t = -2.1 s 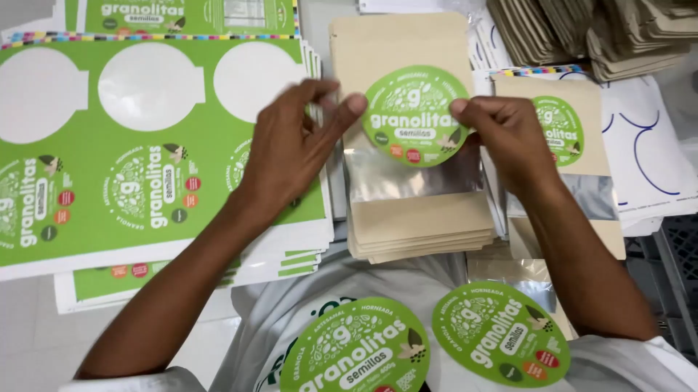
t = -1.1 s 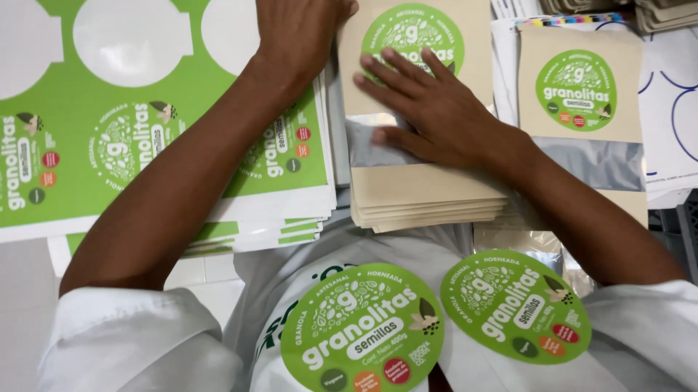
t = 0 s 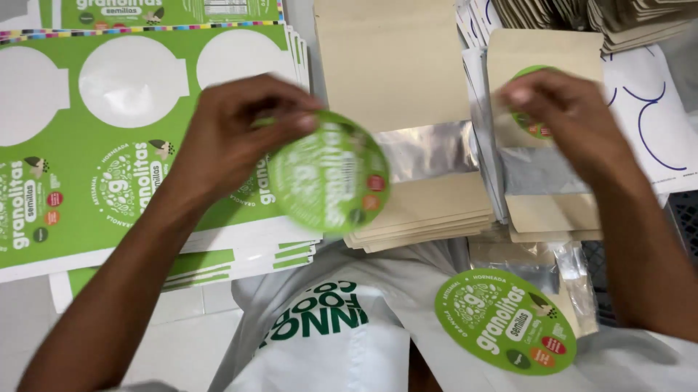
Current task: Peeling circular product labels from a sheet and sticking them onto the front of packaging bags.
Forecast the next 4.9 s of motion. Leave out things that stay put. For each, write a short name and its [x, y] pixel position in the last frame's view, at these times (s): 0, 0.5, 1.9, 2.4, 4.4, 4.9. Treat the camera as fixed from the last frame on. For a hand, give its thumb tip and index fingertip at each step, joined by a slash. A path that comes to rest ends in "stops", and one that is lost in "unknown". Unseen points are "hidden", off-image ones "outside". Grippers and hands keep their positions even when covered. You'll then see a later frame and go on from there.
round green granolitas label: [328, 173] [400, 55] [463, 39] [536, 116] [554, 114] hidden
round green granolitas label: [505, 321] [505, 321] [505, 321] [529, 246] [410, 65] [542, 102]
round green granolitas label: [22, 203] [22, 203] [22, 203] [22, 203] [22, 203] [9, 207]
kraft pouch with window: [401, 103] [401, 103] [465, 89] [549, 137] [566, 130] hidden
kraft pouch with window: hidden hidden [370, 170] [370, 170] [413, 100] [556, 130]
left hand: [320, 124]/[317, 111] [366, 86]/[344, 102] [437, 100]/[420, 20] [479, 194]/[477, 189] unknown
right hand: [515, 95]/[508, 96] [428, 76]/[433, 83] [532, 61]/[549, 52] [573, 100]/[582, 92] [464, 83]/[492, 74] [588, 97]/[626, 66]

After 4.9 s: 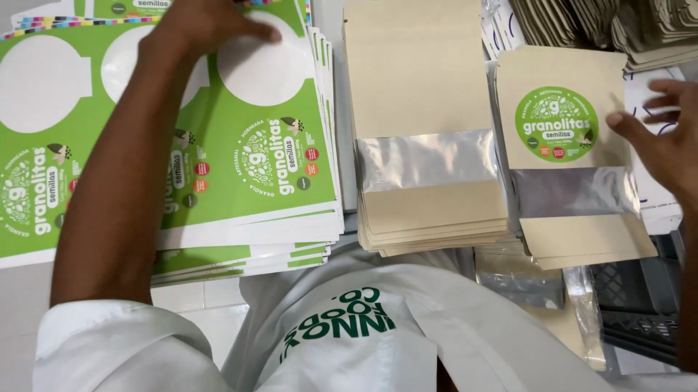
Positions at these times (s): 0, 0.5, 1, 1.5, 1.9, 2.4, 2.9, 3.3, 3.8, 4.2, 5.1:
round green granolitas label: [276, 157] [374, 116] [419, 110] [523, 329] [520, 316] stops
round green granolitas label: [169, 172] [269, 171] [304, 155] [369, 130] [371, 117] [305, 125] [381, 332] stops
round green granolitas label: [38, 191] [150, 205] [210, 180] [276, 179] [281, 168] [314, 168] [324, 140] [288, 7] outside [437, 58] [432, 71]
green label sheet: [158, 131] [251, 128] [297, 116] [339, 98] [362, 95] [366, 49] [378, 56] outside outside hidden hidden
left hand: [275, 37]/[244, 3] [420, 87]/[385, 39] [381, 112]/[389, 104] [492, 370]/[514, 330] [398, 146]/[403, 127] [253, 173]/[262, 171] [359, 174]/[340, 139] [284, 11]/[299, 9] outside [407, 173]/[386, 36] [383, 79]/[364, 83]
right hand: [609, 113]/[650, 83] [411, 145]/[401, 151] [450, 137]/[433, 127] [439, 133]/[432, 121] [424, 144]/[404, 128] [472, 123]/[461, 117] [380, 162]/[374, 146] [428, 27]/[428, 39] outside [467, 55]/[463, 77] [448, 94]/[465, 63]

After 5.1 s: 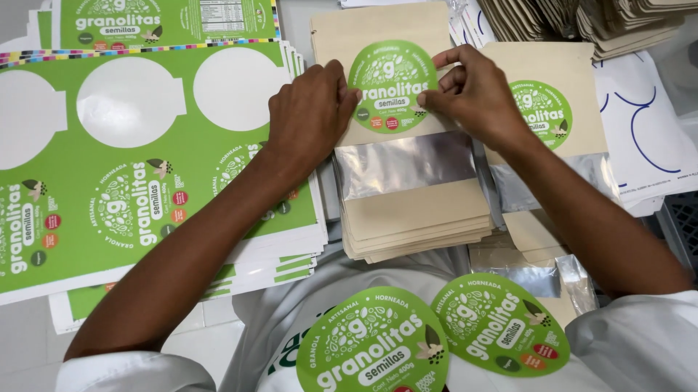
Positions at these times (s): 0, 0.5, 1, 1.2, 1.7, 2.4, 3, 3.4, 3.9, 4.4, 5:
round green granolitas label: [499, 324] [499, 324] [499, 324] [499, 324] [499, 324] [499, 324] [499, 324] [499, 324] [511, 308] [396, 101] [387, 87]
round green granolitas label: [372, 347] [372, 347] [372, 347] [371, 348] [382, 149] [391, 85] [385, 91] [403, 55] [532, 114] stops
round green granolitas label: [393, 87] [384, 99] [405, 69] [546, 50] [524, 127] [524, 127] [524, 127] [524, 127] hidden hidden hidden
kraft pouch with window: [398, 120] [398, 120] [408, 113] [556, 99] [545, 146] [545, 146] [545, 146] [545, 146] hidden hidden hidden
kraft pouch with window: hidden hidden hidden [398, 118] [398, 118] [398, 118] [398, 118] [410, 99] [545, 142] stops
left hand: [355, 91]/[337, 97] [339, 69]/[315, 24] unknown
right hand: [420, 102]/[434, 70] [359, 126]/[354, 76] [490, 76]/[498, 75] [602, 66]/[613, 49] [429, 134]/[425, 123] [417, 93]/[433, 102] [360, 166]/[345, 113] [482, 74]/[493, 72] [598, 107]/[617, 89] [432, 101]/[429, 99] [408, 98]/[431, 100]

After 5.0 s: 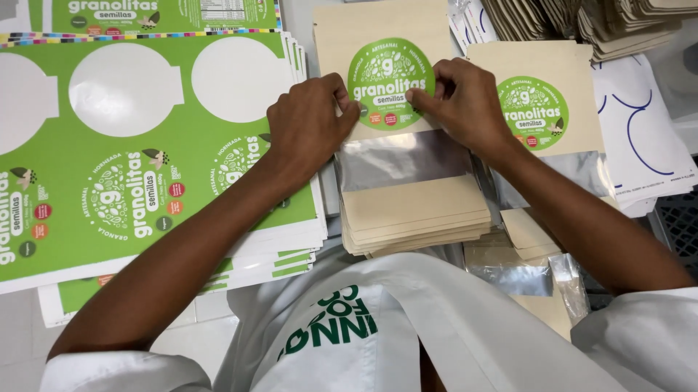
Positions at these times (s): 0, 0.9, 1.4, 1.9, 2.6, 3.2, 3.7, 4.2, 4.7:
round green granolitas label: [392, 84] [402, 77] [535, 119] stops
round green granolitas label: [249, 174] [249, 174] [256, 178] [337, 130] [331, 63] [485, 306] stops
round green granolitas label: [136, 194] [136, 194] [146, 203] [226, 170] [283, 162] [318, 111] [314, 107] [242, 124] [353, 321]
round green granolitas label: [17, 215] [17, 215] outside [70, 211] [164, 186] [219, 178] [212, 154] [279, 169] [284, 147]
kraft pouch with window: [398, 114] [410, 109] [547, 145] stops
green label sheet: [131, 155] [131, 155] [132, 159] [214, 125] [277, 121] [291, 88] [313, 82] [318, 47] [334, 55]
left hand: [356, 105]/[342, 114] outside/[321, 0] [258, 88]/[238, 32] outside [280, 66]/[290, 94] [366, 164]/[357, 123] [326, 115]/[330, 110] [233, 203]/[235, 193] [319, 170]/[293, 141]
right hand: [410, 96]/[433, 99] [441, 108]/[467, 98] [585, 125]/[614, 97] [381, 165]/[369, 158] [428, 128]/[412, 123] [390, 100]/[376, 116] [365, 122]/[351, 109] [436, 101]/[432, 118] [357, 144]/[347, 152]

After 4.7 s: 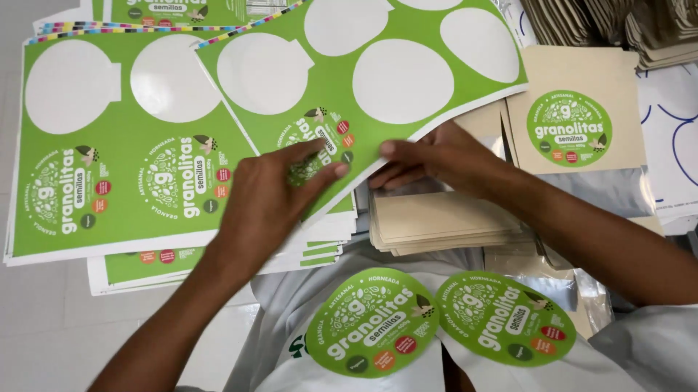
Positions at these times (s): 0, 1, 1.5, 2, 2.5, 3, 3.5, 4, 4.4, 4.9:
round green granolitas label: [372, 322] [372, 322] [372, 322] [372, 322] [372, 322] [372, 322] [369, 321] [399, 143] [428, 86] [420, 102]
round green granolitas label: [315, 147] outside [447, 59] [431, 86] [423, 97] [421, 93] [572, 107] [568, 119] stops
kraft pouch with window: [442, 180] [442, 180] [442, 180] [442, 180] [442, 180] [431, 126] [584, 136] [577, 151] stops
green label sheet: [369, 60] outside hidden hidden hidden hidden hidden hidden hidden hidden
left hand: [346, 171]/[323, 142] outside [404, 101]/[374, 74] [396, 109]/[378, 118] [380, 63]/[358, 30] [374, 34]/[361, 23] [383, 290]/[374, 274] [413, 91]/[416, 73] [390, 95]/[373, 108] [381, 87]/[356, 57]
right hand: [385, 148]/[374, 155] outside [460, 72]/[458, 72] [444, 103]/[451, 106] [415, 116]/[436, 68] [457, 137]/[483, 83] [634, 118]/[653, 95] [447, 136]/[438, 127] [451, 98]/[468, 110] [446, 111]/[477, 91]

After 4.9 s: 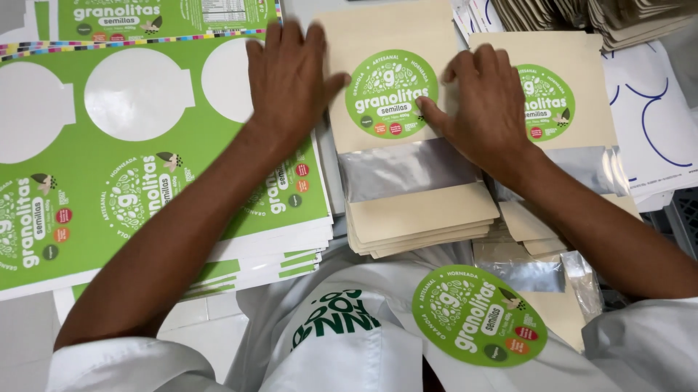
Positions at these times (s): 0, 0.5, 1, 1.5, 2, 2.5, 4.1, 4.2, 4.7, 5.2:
round green granolitas label: [480, 316] [480, 316] [474, 312] [437, 163] [390, 69] [544, 104] stops
round green granolitas label: [392, 94] [391, 94] [559, 23] [539, 99] [539, 99] [539, 99] hidden hidden hidden hidden
round green granolitas label: [270, 179] [270, 179] [270, 179] [270, 179] [270, 179] [270, 179] [341, 112] [354, 100] [371, 106] [299, 27]
kraft pouch with window: [401, 120] [403, 124] [561, 79] [548, 132] [548, 132] [548, 132] hidden hidden hidden hidden
green label sheet: [142, 160] [142, 160] [142, 160] [142, 160] [142, 160] [142, 160] [227, 107] [242, 110] [265, 114] [294, 99]
left hand: [350, 81]/[321, 52] [320, 34]/[324, 37] [477, 267]/[435, 266] [408, 123]/[417, 110] [363, 80]/[341, 96] [354, 71]/[325, 41] unknown
right hand: [418, 101]/[446, 78] [413, 157]/[407, 117] [616, 66]/[613, 52] [532, 96]/[509, 102] [433, 78]/[445, 86] [420, 94]/[444, 69] [386, 145]/[371, 140] [398, 127]/[389, 135] [405, 126]/[390, 122] [463, 104]/[450, 93]

